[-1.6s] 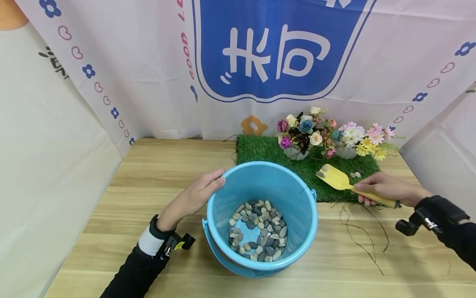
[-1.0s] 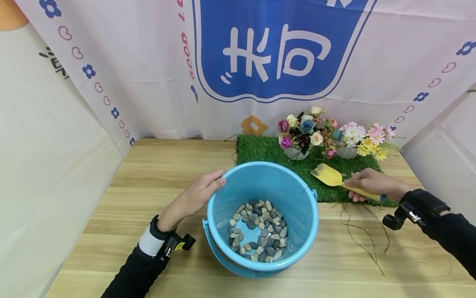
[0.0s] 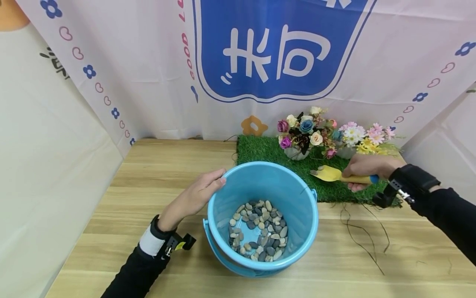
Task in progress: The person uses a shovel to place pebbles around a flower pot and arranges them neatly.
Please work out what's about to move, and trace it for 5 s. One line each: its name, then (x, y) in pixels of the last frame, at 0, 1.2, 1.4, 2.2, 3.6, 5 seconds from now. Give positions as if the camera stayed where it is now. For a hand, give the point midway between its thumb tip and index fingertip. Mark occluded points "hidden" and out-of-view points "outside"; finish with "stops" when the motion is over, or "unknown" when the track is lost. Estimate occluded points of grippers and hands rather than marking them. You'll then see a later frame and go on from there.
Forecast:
yellow shovel with wooden handle: (338, 176) (336, 153) (327, 146) (279, 176) (257, 210) (259, 224)
right hand: (335, 178) (342, 157) (335, 152) (286, 180) (257, 202) (261, 216)

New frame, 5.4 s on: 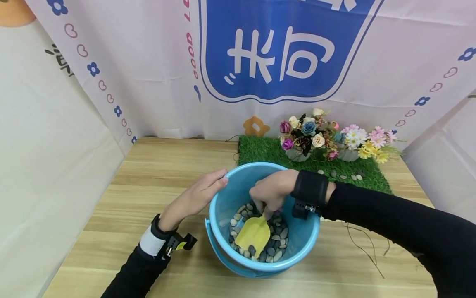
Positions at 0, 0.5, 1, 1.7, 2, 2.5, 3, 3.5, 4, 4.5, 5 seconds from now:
yellow shovel with wooden handle: (260, 223) (257, 223) (260, 222) (263, 218) (267, 215) (273, 215) (277, 211) (285, 205) (294, 200) (317, 183) (338, 168)
dark gray oval pebble: (251, 250) (254, 254) (253, 257) (254, 257) (255, 255) (257, 254) (257, 249) (261, 239) (268, 229) (287, 202) (307, 175)
right hand: (262, 215) (260, 216) (262, 215) (269, 209) (271, 209) (277, 208) (285, 203) (295, 199) (302, 195) (324, 180) (346, 168)

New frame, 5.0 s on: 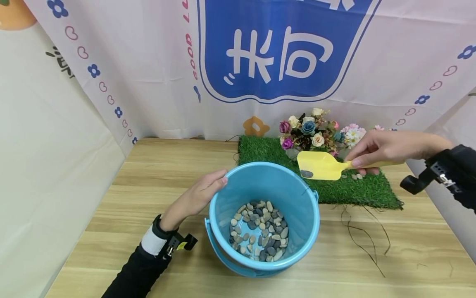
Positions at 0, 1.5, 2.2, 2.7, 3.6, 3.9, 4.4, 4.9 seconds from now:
yellow shovel with wooden handle: (338, 167) (337, 176) (337, 176) (336, 174) (344, 168) (342, 167) (327, 155) (296, 171)
right hand: (345, 167) (340, 177) (338, 178) (337, 179) (344, 173) (346, 171) (337, 161) (304, 173)

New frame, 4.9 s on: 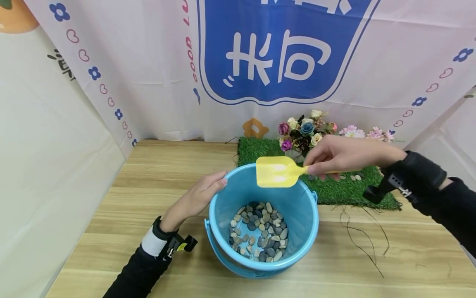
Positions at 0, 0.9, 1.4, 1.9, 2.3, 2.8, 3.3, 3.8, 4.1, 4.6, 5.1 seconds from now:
yellow shovel with wooden handle: (295, 171) (264, 202) (260, 211) (253, 215) (254, 219) (258, 225) (258, 224) (260, 220) (261, 219) (262, 216) (264, 215)
right hand: (303, 174) (268, 197) (260, 204) (251, 209) (256, 215) (259, 220) (261, 219) (264, 215) (265, 214) (267, 211) (270, 210)

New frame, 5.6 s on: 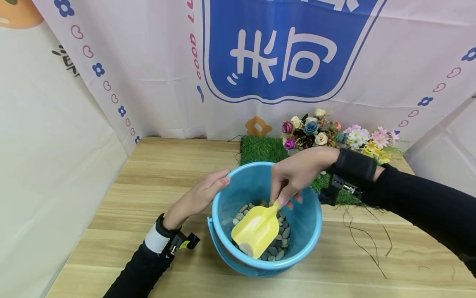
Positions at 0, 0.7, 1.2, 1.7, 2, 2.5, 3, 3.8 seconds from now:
yellow shovel with wooden handle: (270, 213) (282, 202) (296, 180) (322, 161) (329, 160) (333, 176) stops
pale beige pebble: (246, 248) (249, 228) (259, 191) (287, 159) (297, 156) (305, 171) (307, 175) (306, 175)
right hand: (276, 207) (287, 196) (301, 176) (329, 161) (339, 164) (342, 180) (338, 182) (336, 184)

